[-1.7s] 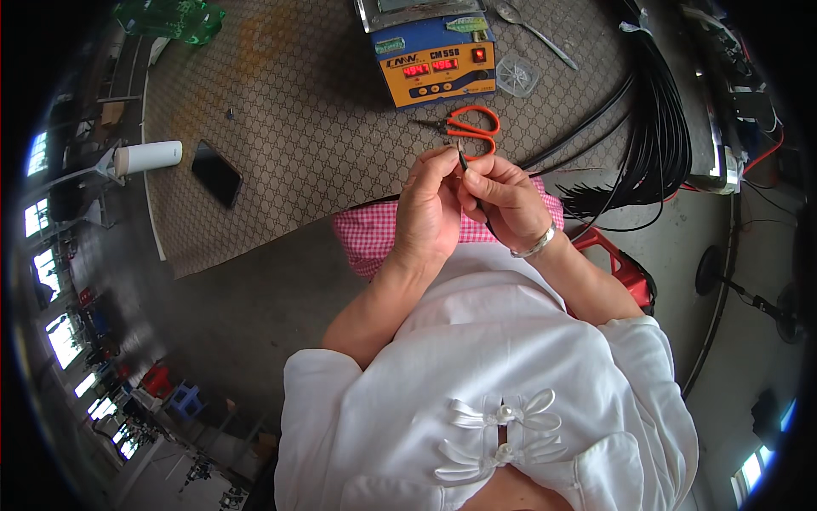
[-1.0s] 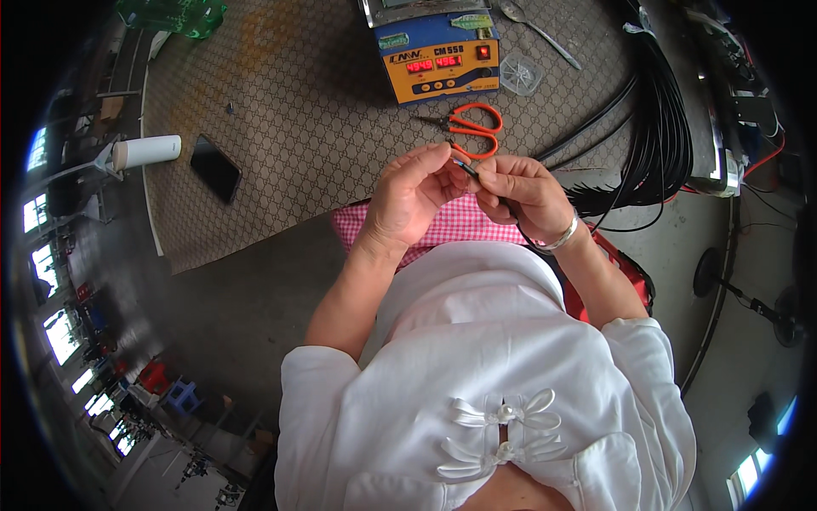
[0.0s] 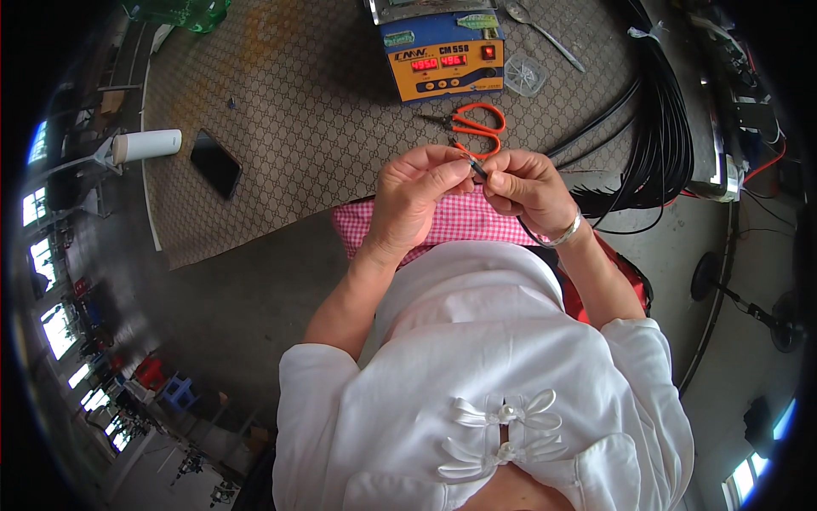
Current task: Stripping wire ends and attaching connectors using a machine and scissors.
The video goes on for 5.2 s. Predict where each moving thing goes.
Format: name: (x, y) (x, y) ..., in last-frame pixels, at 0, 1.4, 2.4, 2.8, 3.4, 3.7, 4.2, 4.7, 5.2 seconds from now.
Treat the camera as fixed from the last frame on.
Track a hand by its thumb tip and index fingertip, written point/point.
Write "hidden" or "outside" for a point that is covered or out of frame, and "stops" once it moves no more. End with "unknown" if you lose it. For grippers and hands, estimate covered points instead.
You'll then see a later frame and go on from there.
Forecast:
left hand: (455, 164)/(464, 156) (449, 141)/(454, 145) (457, 146)/(452, 136) (441, 141)/(459, 149) (449, 148)/(462, 156) (450, 157)/(462, 160) (449, 145)/(457, 152) (446, 149)/(456, 148) (455, 157)/(459, 150)
right hand: (496, 173)/(486, 173) (481, 171)/(483, 171) (484, 163)/(483, 168) (489, 168)/(479, 171) (489, 171)/(476, 181) (489, 174)/(477, 188) (483, 173)/(483, 166) (487, 166)/(490, 163) (484, 177)/(492, 168)

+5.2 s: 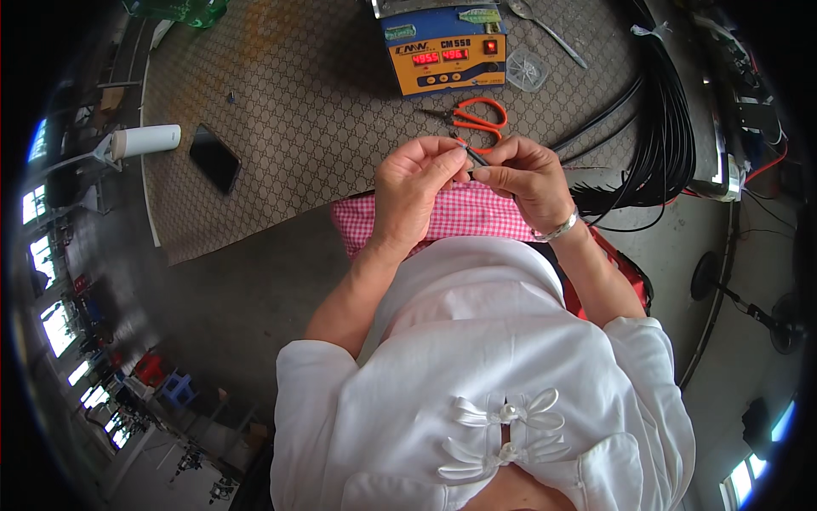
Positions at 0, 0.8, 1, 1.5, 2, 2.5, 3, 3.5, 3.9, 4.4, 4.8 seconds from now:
black cable with stripped end: (480, 160) (477, 160) (478, 159) (476, 160) (476, 158) (478, 157) (477, 159) (477, 159) (520, 117) (550, 71) (552, 75)
left hand: (456, 151)/(460, 145) (452, 151)/(454, 149) (452, 150)/(457, 143) (450, 148)/(456, 146) (444, 144)/(454, 152) (443, 144)/(458, 146) (438, 138)/(455, 150) (444, 145)/(457, 149) (441, 147)/(455, 146) (439, 151)/(447, 152) (437, 155)/(447, 152)
right hand: (485, 172)/(493, 163) (483, 174)/(494, 165) (482, 172)/(494, 165) (481, 174)/(493, 166) (481, 170)/(490, 163) (484, 166)/(492, 162) (488, 171)/(492, 164) (488, 167)/(491, 164) (521, 124)/(526, 119) (562, 71)/(561, 72) (561, 75)/(561, 70)

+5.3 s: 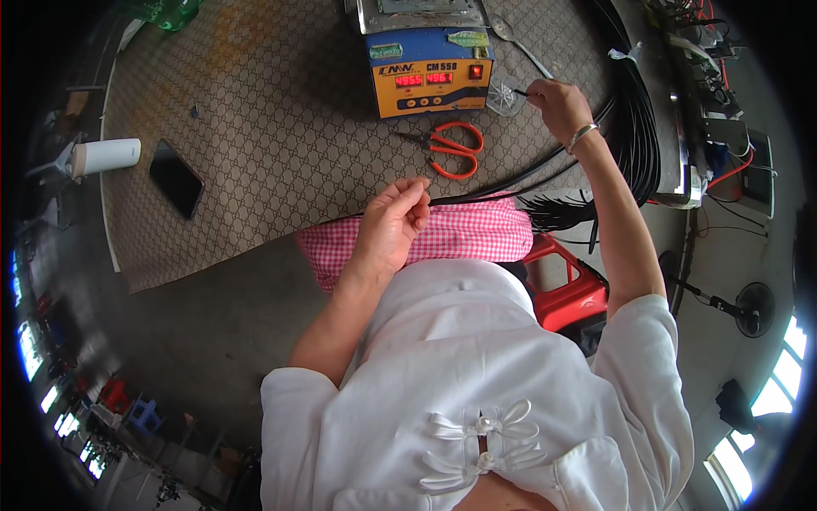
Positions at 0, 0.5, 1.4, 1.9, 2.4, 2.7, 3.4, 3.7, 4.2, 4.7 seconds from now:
black cable with stripped end: (523, 93) (528, 85) outside outside outside outside outside outside (462, 2) (442, 40)
right hand: (534, 96)/(533, 92) (540, 90)/(538, 83) outside outside outside outside outside outside (478, 7)/outside (455, 53)/(444, 38)

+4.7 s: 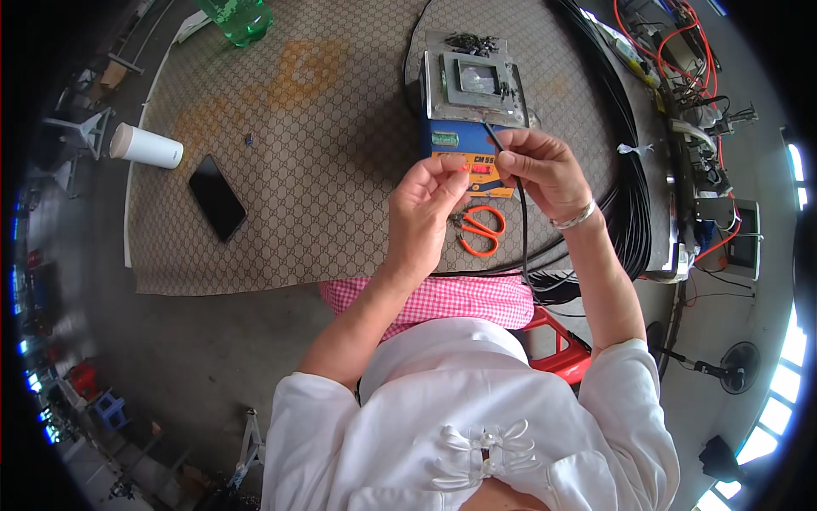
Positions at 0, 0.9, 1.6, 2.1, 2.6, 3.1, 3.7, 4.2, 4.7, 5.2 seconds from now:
black cable with stripped end: (497, 142) (513, 109) (501, 86) (503, 85) (502, 87) (514, 111) (503, 190) (494, 221) (500, 235) (480, 275)
left hand: (460, 171)/(464, 159) (476, 186)/(474, 175) unknown
right hand: (506, 156)/(499, 140) (523, 117)/(519, 106) (514, 81)/(508, 80) (516, 80)/(509, 77) (516, 80)/(508, 79) (521, 121)/(517, 108) (518, 198)/(509, 188) (506, 229)/(501, 223) (515, 240)/(506, 243) (484, 233)/(479, 222)

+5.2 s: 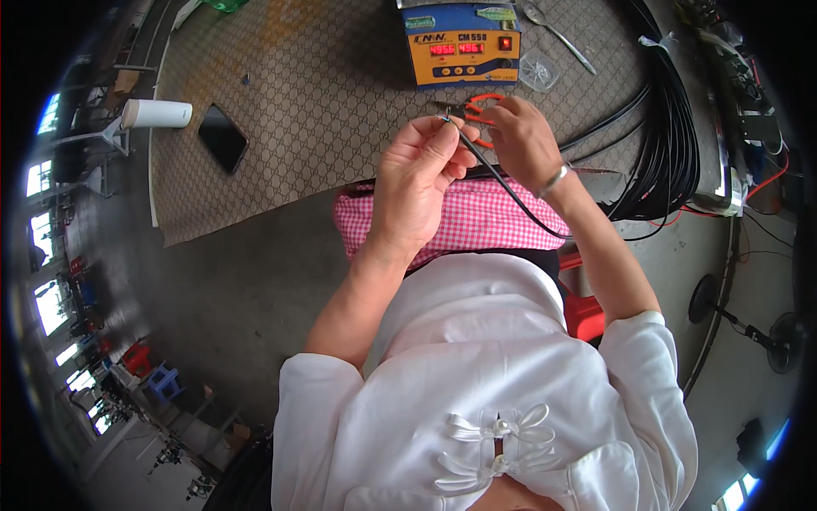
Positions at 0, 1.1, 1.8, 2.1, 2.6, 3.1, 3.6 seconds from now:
black cable with stripped end: (470, 146) (449, 175) (451, 178) (451, 179) (457, 188) (456, 196) (464, 193)
orange-handled scissors: (472, 114) (489, 174) (492, 177) (496, 176) (497, 172) (489, 150) (472, 116)
left hand: (446, 127)/(457, 123) (429, 150)/(447, 135) (431, 152)/(449, 140) (433, 154)/(451, 142) (449, 159)/(464, 156) (448, 170)/(454, 158) (457, 174)/(456, 159)
right hand: (493, 124)/(484, 113) (483, 180)/(473, 178) (487, 185)/(472, 176) (490, 188)/(479, 176) (506, 162)/(486, 179) (483, 142)/(480, 119) (476, 169)/(465, 161)

